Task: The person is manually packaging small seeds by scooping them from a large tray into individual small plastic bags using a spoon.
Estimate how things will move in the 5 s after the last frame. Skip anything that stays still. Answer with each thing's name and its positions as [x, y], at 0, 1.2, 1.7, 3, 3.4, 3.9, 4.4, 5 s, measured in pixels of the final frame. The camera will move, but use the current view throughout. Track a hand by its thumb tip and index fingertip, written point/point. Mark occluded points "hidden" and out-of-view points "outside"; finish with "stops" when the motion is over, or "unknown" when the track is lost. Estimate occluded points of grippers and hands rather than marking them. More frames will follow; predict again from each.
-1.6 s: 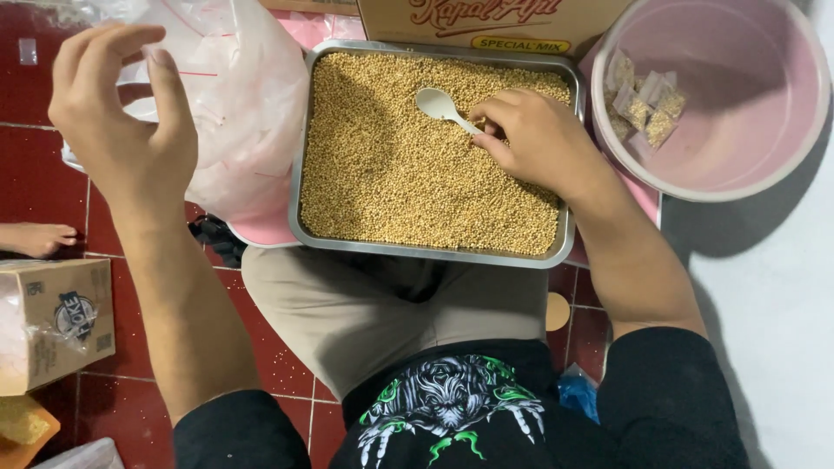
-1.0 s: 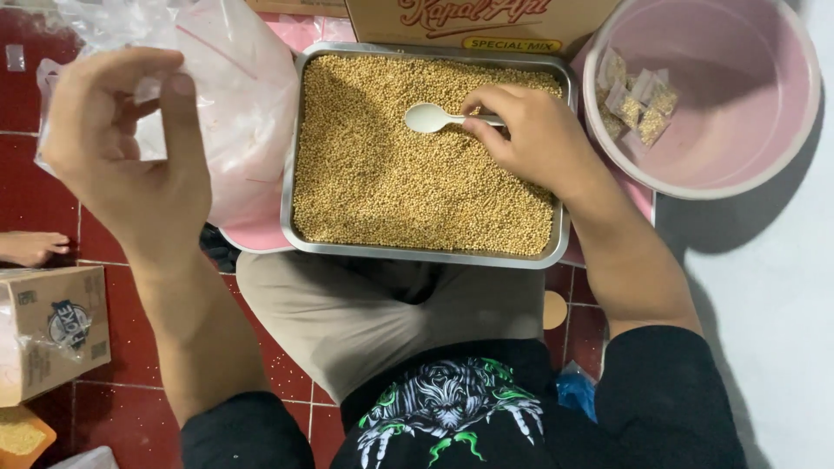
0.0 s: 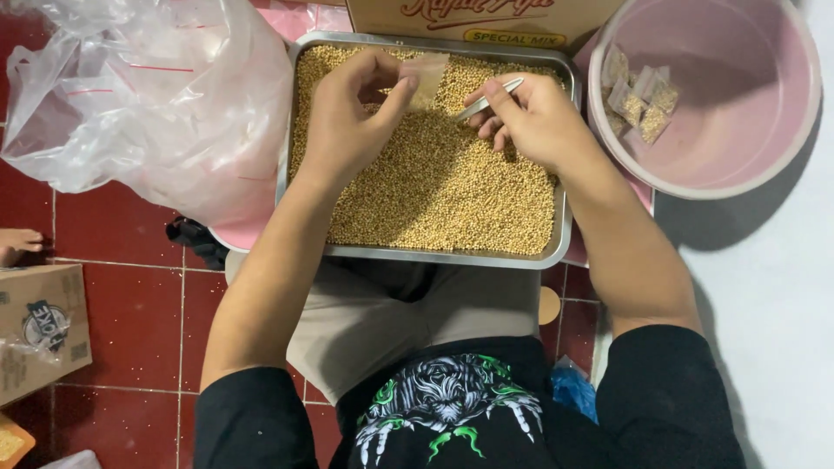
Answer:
white plastic spoon: [474, 108] [499, 93] [491, 106] [470, 129] stops
small clear zip bag: [422, 78] [440, 116] [438, 116] [450, 104] [454, 100] [455, 111] [456, 121] [463, 117]
left hand: [411, 86]/[405, 83] [449, 137]/[434, 87] [437, 130]/[440, 79] [449, 132]/[437, 110] [456, 123]/[446, 90] [447, 108]/[444, 92] [451, 119]/[447, 113] [459, 134]/[457, 95]
right hand: [486, 87]/[470, 104] [512, 73]/[510, 77] [493, 127]/[497, 106] [480, 102]/[482, 96] [475, 96]/[483, 89] [476, 106]/[479, 100] [463, 117]/[470, 111] [459, 118]/[469, 112]

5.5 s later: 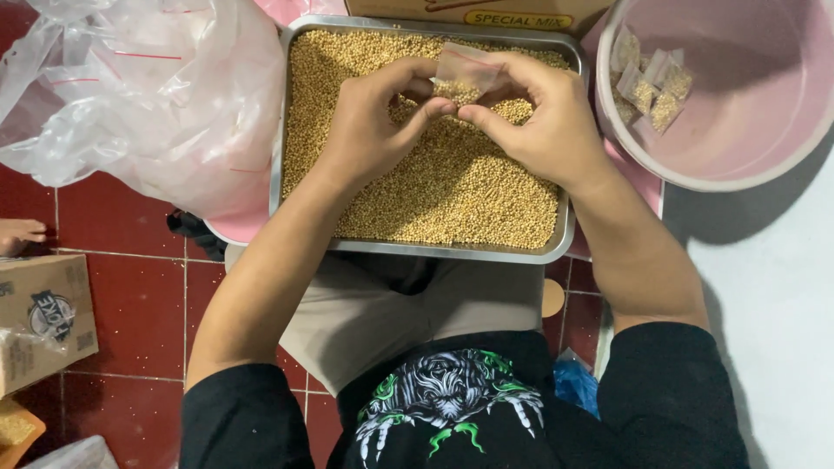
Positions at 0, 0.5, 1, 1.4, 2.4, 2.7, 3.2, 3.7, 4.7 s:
white plastic spoon: [471, 116] [471, 116] [471, 116] [456, 110] [458, 108] [459, 107] [459, 97] [464, 97] [490, 89]
small clear zip bag: [463, 74] [534, 52] [590, 55] [636, 58] stops
small clear zip bag: hidden hidden hidden hidden hidden [228, 90] [416, 62] [419, 61] [424, 67]
left hand: [451, 110]/[448, 70] [442, 95]/[446, 58] [429, 75]/[428, 34] [200, 29]/outside [81, 8]/outside [220, 41]/[178, 39] [388, 101]/[420, 40] [419, 63]/[428, 35] [424, 73]/[426, 49]
right hand: [465, 116]/[466, 61] [545, 70]/[539, 53] [692, 3]/outside [476, 113]/[475, 94] [475, 125]/[471, 99] [484, 120]/[472, 96] [486, 98]/[477, 86] [474, 102]/[481, 86] [499, 62]/[485, 75]

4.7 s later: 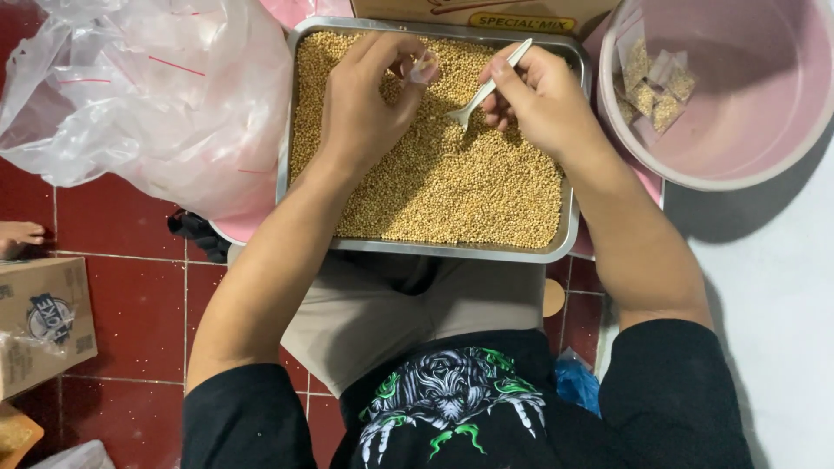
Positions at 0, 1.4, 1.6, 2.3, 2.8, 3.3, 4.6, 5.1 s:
white plastic spoon: [486, 90] [513, 75] [514, 76] [512, 87] [526, 79] [486, 104] [462, 105] [462, 105]
small clear zip bag: [421, 69] [431, 113] [434, 113] [436, 114] [438, 108] [442, 89] [447, 83] [456, 99]
left hand: [421, 75]/[424, 51] [427, 106]/[432, 93] [426, 108]/[431, 93] [432, 111]/[434, 97] [434, 113]/[432, 94] [436, 91]/[433, 40] [433, 82]/[439, 69] [449, 96]/[445, 92]
right hand: [495, 64]/[482, 77] [537, 45]/[532, 50] [538, 44]/[532, 51] [531, 63]/[525, 70] [547, 53]/[535, 67] [472, 97]/[469, 90] [468, 87]/[474, 80] [476, 95]/[477, 93]

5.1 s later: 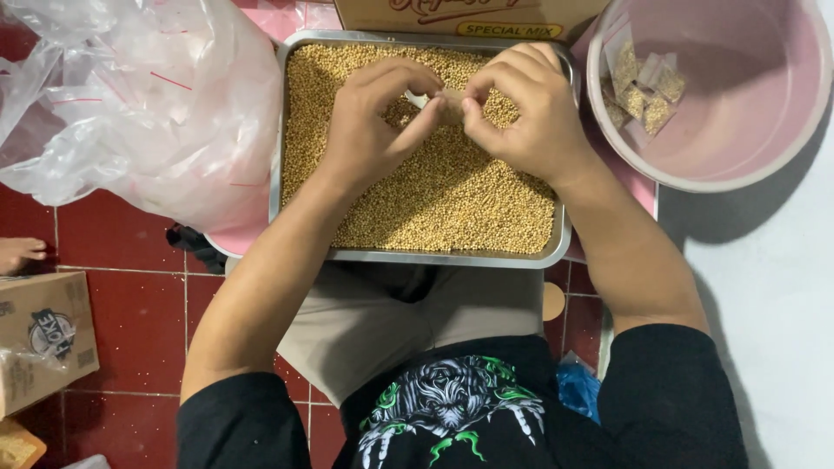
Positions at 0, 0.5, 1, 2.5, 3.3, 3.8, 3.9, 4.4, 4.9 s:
white plastic spoon: [450, 113] [450, 113] [450, 113] [448, 110] [443, 115] [441, 116] [439, 113] [460, 89] [471, 103]
small clear zip bag: [451, 107] [452, 119] [455, 117] [644, 128] stops
small clear zip bag: hidden hidden hidden hidden hidden hidden [32, 41] [398, 63] [418, 63]
left hand: [443, 104]/[439, 101] [451, 113]/[445, 106] [453, 127]/[450, 113] [397, 132]/[398, 105] [168, 100]/[161, 95] [27, 25]/[27, 57] [21, 46]/outside [379, 54]/[390, 25] [410, 71]/[405, 57]
right hand: [470, 103]/[470, 102] [453, 117]/[460, 108] [456, 110]/[465, 110] [473, 126]/[474, 102] [470, 127]/[468, 108] [467, 120]/[466, 105] [468, 115]/[464, 103] [470, 80]/[474, 69] [470, 99]/[467, 93]

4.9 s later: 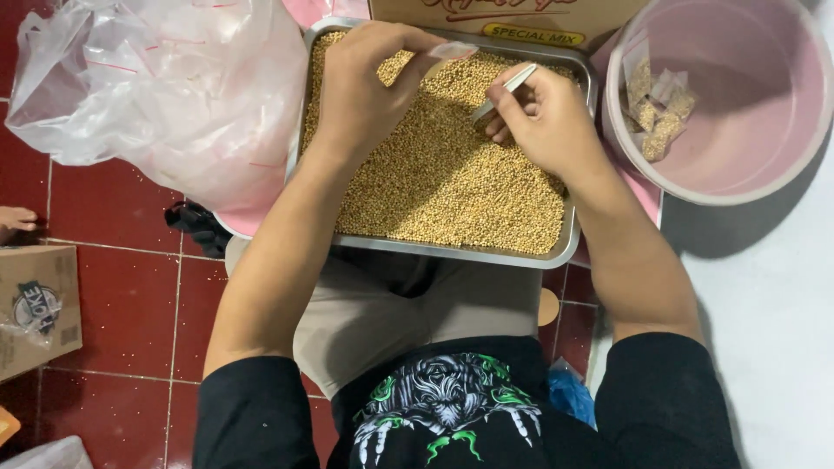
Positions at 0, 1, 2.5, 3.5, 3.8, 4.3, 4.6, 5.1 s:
white plastic spoon: [495, 99] [537, 65] [499, 80] [490, 112] stops
small clear zip bag: [450, 53] [444, 91] [440, 54] [466, 91] [465, 89] [475, 105] [476, 113] [479, 119]
left hand: [441, 61]/[438, 46] [438, 90]/[449, 68] [453, 62]/[450, 28] [480, 132]/[483, 67] [461, 123]/[475, 71] [466, 91]/[462, 89] [471, 101]/[467, 97] [474, 112]/[471, 107]
right hand: [493, 95]/[490, 89] [557, 44]/[556, 40] [501, 80]/[507, 72] [498, 92]/[498, 79] [497, 93]/[495, 79] [499, 100]/[500, 91] [483, 104]/[492, 99] [491, 104]/[495, 107]

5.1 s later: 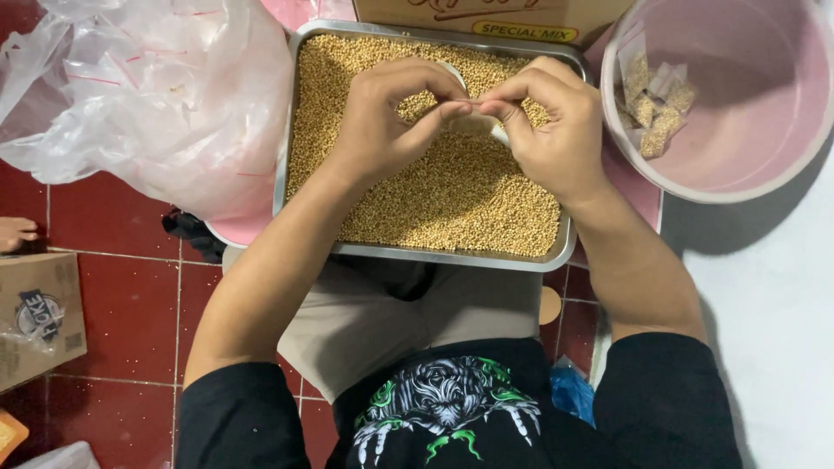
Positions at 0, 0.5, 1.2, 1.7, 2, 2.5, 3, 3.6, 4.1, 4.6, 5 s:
white plastic spoon: [476, 112] [476, 112] [476, 112] [473, 114] [476, 118] [475, 120] [478, 123] [478, 123] [480, 99] [481, 119] [482, 131]
small clear zip bag: [473, 117] [566, 45] [659, 76] stops
small clear zip bag: hidden hidden hidden hidden hidden hidden [145, 27] [134, 2] [395, 80] [414, 81] [415, 88]
left hand: [466, 112]/[463, 107] [466, 89]/[465, 76] [465, 92]/[463, 67] [125, 37]/[126, 2] [203, 117]/[199, 58] [143, 59]/[137, 29] [163, 64]/[114, 10] [154, 22]/outside [396, 85]/[394, 70] [415, 84]/[418, 41] [408, 90]/[418, 73]
right hand: [483, 104]/[487, 107] [600, 27]/[603, 29] [504, 84]/[509, 75] [481, 122]/[481, 110] [480, 125]/[481, 109] [482, 125]/[481, 111] [481, 127]/[482, 114] [489, 128]/[479, 111] [498, 99]/[488, 90] [521, 115]/[479, 106] [503, 124]/[482, 118]

